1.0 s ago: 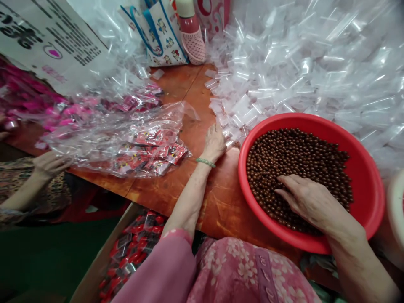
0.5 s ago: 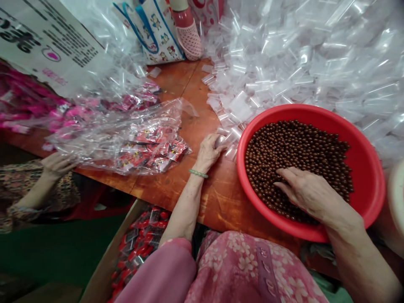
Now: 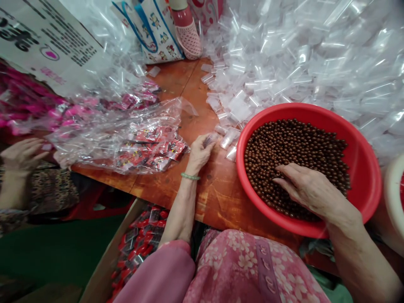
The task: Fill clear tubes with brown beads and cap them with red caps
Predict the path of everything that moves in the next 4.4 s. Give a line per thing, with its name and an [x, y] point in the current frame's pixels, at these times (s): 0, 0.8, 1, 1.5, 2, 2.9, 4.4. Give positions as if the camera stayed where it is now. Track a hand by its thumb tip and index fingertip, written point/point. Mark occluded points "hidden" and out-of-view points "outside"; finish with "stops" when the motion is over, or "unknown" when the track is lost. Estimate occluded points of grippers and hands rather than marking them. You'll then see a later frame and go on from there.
clear plastic tube: [210, 140] [272, 167] [268, 160] [260, 152] [264, 144] [293, 169] [294, 168]
small clear scoop cup: hidden [290, 158] [287, 158] [284, 162] [281, 166] [309, 168] hidden
scoopful of brown beads: hidden hidden hidden hidden [283, 164] [295, 169] [294, 169]
left hand: [215, 143]/[215, 135] [282, 173]/[289, 154] [276, 166]/[279, 148] [258, 150]/[271, 141] [268, 152]/[272, 138] [305, 181]/[306, 165] [301, 184]/[298, 160]
right hand: [277, 179]/[275, 175] [277, 170]/[279, 159] [280, 169]/[281, 161] [282, 174]/[277, 176] [280, 180]/[271, 164] [299, 183]/[292, 158] [396, 212]/[395, 211]

